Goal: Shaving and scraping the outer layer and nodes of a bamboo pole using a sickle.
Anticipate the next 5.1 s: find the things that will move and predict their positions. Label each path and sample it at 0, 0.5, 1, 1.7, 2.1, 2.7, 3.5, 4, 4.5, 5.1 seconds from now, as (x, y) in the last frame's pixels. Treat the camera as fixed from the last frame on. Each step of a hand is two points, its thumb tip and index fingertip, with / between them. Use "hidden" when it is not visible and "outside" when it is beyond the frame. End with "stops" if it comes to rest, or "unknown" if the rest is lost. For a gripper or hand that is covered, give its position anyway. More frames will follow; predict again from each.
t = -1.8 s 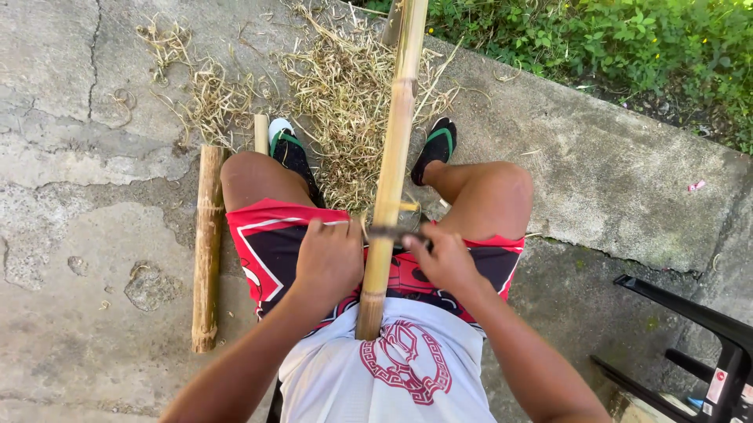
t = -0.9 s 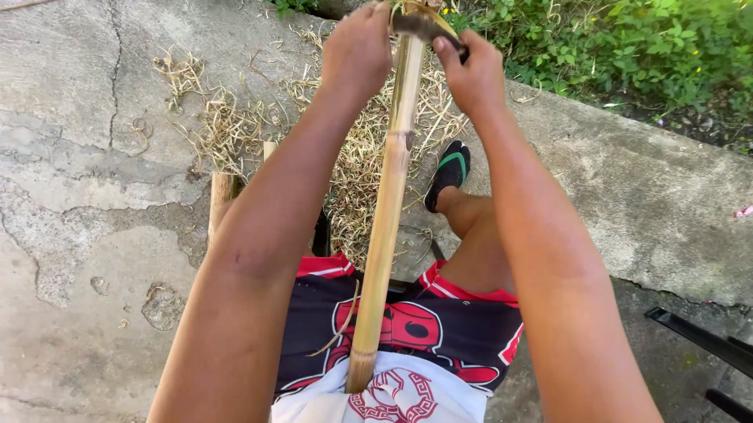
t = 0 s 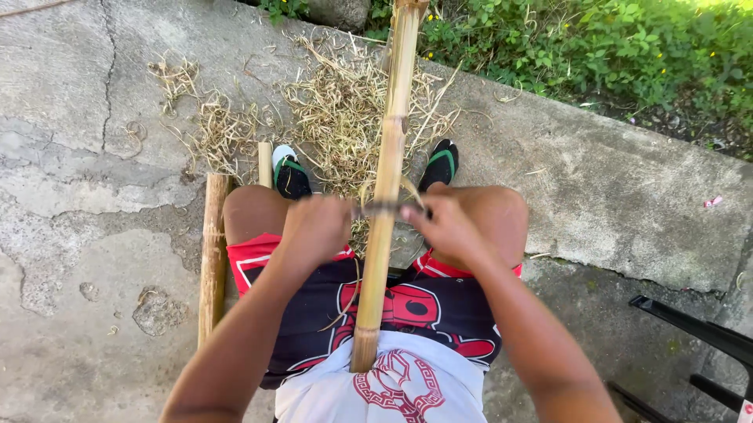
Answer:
curved sickle with dark handle: (397, 208) (479, 150) (422, 112) (421, 11) (417, 67) (407, 97) (411, 71) (388, 227) (402, 112) (405, 11)
left hand: (347, 216)/(345, 221) (384, 198)/(397, 197) (390, 183)/(363, 150) (378, 20)/outside (370, 76)/(381, 38) (358, 105)/(359, 105) (369, 64)/(363, 70) (340, 228)/(338, 231) (356, 109)/(349, 117) outside
right hand: (403, 213)/(409, 215) (487, 170)/(465, 188) (447, 132)/(444, 153) (431, 27)/(440, 51) (426, 80)/(435, 101) (421, 104)/(433, 111) (423, 81)/(438, 95) (401, 233)/(415, 234) (416, 118)/(434, 131) (424, 21)/(441, 42)

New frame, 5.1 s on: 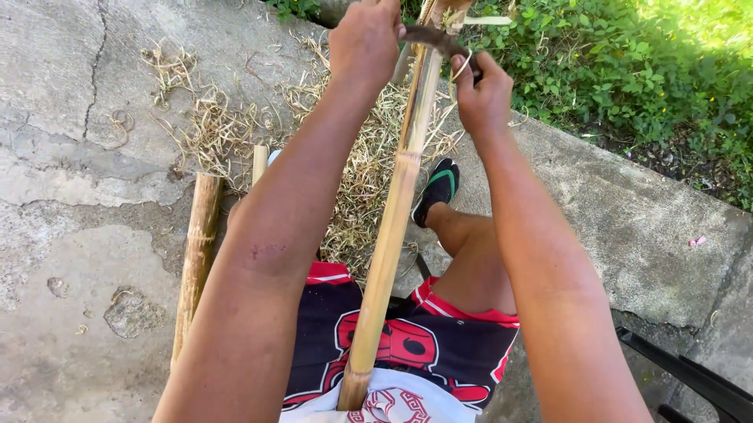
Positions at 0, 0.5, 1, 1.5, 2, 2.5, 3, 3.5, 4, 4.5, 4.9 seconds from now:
curved sickle with dark handle: (438, 41) (411, 182) (422, 57) (423, 59) (399, 221) (417, 57) (416, 58) (420, 154) (440, 51) (394, 258) (418, 119)
left hand: (404, 24)/(392, 23) (370, 171)/(360, 178) (383, 52)/(374, 59) (384, 52)/(375, 56) (353, 217)/(348, 221) (376, 55)/(370, 63) (377, 46)/(367, 48) (373, 152)/(368, 154) (402, 19)/(396, 19) (350, 273)/(349, 274) (380, 110)/(374, 119)
right hand: (456, 55)/(470, 77) (432, 192)/(442, 203) (439, 67)/(451, 81) (440, 71)/(456, 92) (415, 228)/(422, 234) (431, 69)/(454, 89) (434, 68)/(455, 89) (437, 163)/(446, 173) (451, 67)/(457, 88) (411, 257)/(427, 252) (434, 130)/(453, 147)

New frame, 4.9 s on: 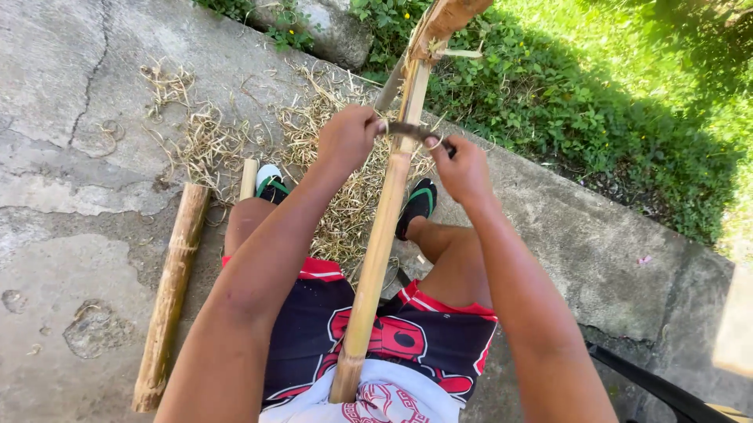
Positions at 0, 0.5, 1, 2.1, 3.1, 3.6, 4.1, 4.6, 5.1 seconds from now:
curved sickle with dark handle: (414, 132) (418, 58) (403, 144) (416, 71) (414, 55) (407, 143) (431, 198) (511, 169) (431, 146)
left hand: (380, 122)/(373, 130) (383, 55)/(379, 58) (367, 137)/(362, 141) (385, 62)/(376, 69) (381, 56)/(376, 63) (367, 141)/(364, 144) (344, 191)/(343, 187) (407, 222)/(397, 218) (387, 214)/(368, 182)
right hand: (429, 142)/(444, 158) (433, 65)/(449, 79) (420, 152)/(436, 166) (429, 78)/(448, 95) (424, 57)/(447, 70) (417, 150)/(437, 161) (446, 214)/(446, 227) (513, 191)/(495, 206) (451, 163)/(445, 183)

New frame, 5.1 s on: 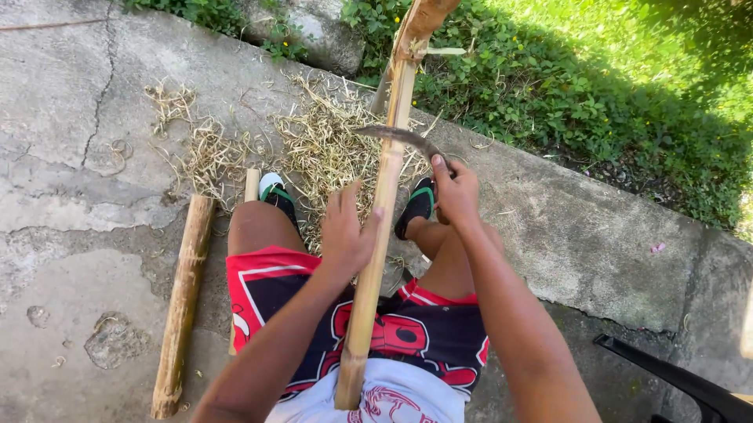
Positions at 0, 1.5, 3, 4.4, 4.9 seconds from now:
curved sickle with dark handle: (416, 142) (400, 79) (436, 181) (471, 203) (465, 195)
long shaved bamboo pole: (379, 223) (379, 223) (373, 208) (356, 209) (374, 212)
left hand: (377, 210)/(357, 181) (373, 59)/(366, 72) (368, 249)/(378, 249) (348, 341)/(331, 303) (379, 340)/(354, 304)
right hand: (437, 157)/(434, 178) (413, 89)/(421, 105) (446, 206)/(430, 222) (481, 224)/(455, 235) (476, 220)/(451, 232)

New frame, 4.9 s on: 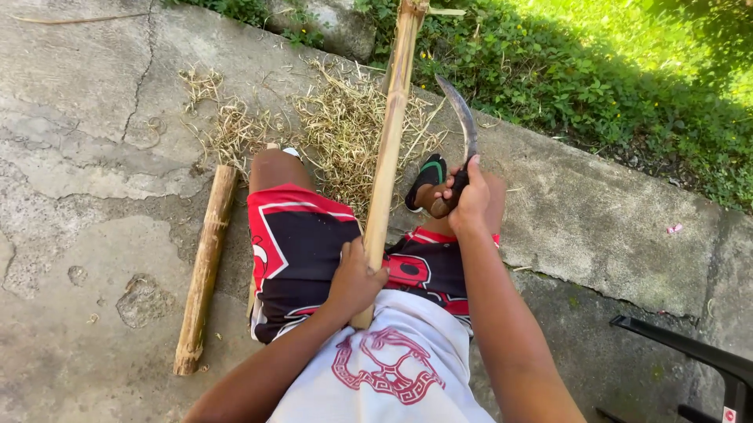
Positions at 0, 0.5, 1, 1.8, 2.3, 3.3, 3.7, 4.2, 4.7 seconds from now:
curved sickle with dark handle: (468, 134) (421, 107) (418, 23) (401, 124) (421, 36) (411, 106) (410, 93) (408, 24) (406, 61)
left hand: (386, 270)/(363, 237) (381, 202)/(367, 190) (391, 11)/(381, 17) (371, 102)/(358, 114) (396, 13)/(386, 19) (379, 90)/(370, 98) (370, 81)/(368, 88) (383, 19)/(374, 21) (378, 54)/(367, 65)
right hand: (480, 158)/(456, 172) (443, 122)/(436, 142) (429, 28)/(434, 49) (414, 127)/(425, 146) (429, 50)/(429, 69) (422, 113)/(425, 129) (421, 101)/(426, 114) (421, 29)/(438, 48) (417, 65)/(431, 82)

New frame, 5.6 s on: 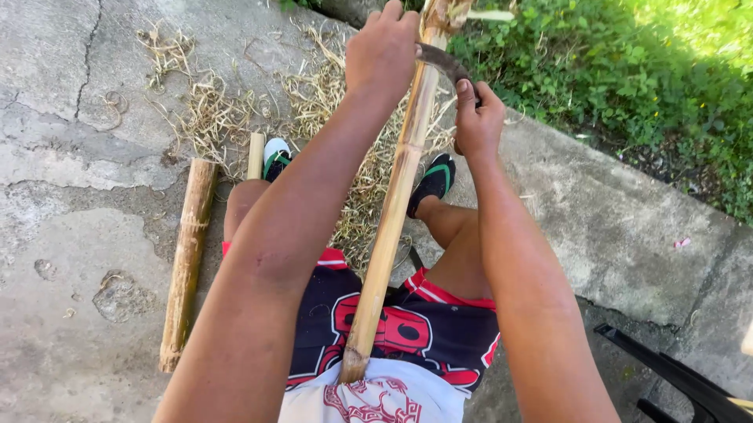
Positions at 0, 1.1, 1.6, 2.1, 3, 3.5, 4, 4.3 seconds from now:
curved sickle with dark handle: (446, 63) (510, 192) (427, 149) (455, 45) (404, 206) (434, 67) (449, 55) (443, 70)
left hand: (420, 48)/(408, 32) (408, 226)/(385, 209) (406, 251)/(398, 228) (427, 23)/(419, 12) (367, 198)/(361, 207) (404, 53)/(394, 51) (419, 34)/(410, 27) (409, 47)/(407, 50)
right hand: (462, 81)/(462, 104) (519, 216)/(484, 228) (453, 169)/(446, 188) (463, 64)/(466, 91) (423, 203)/(432, 218) (449, 83)/(453, 102) (459, 74)/(454, 94) (453, 93)/(446, 110)

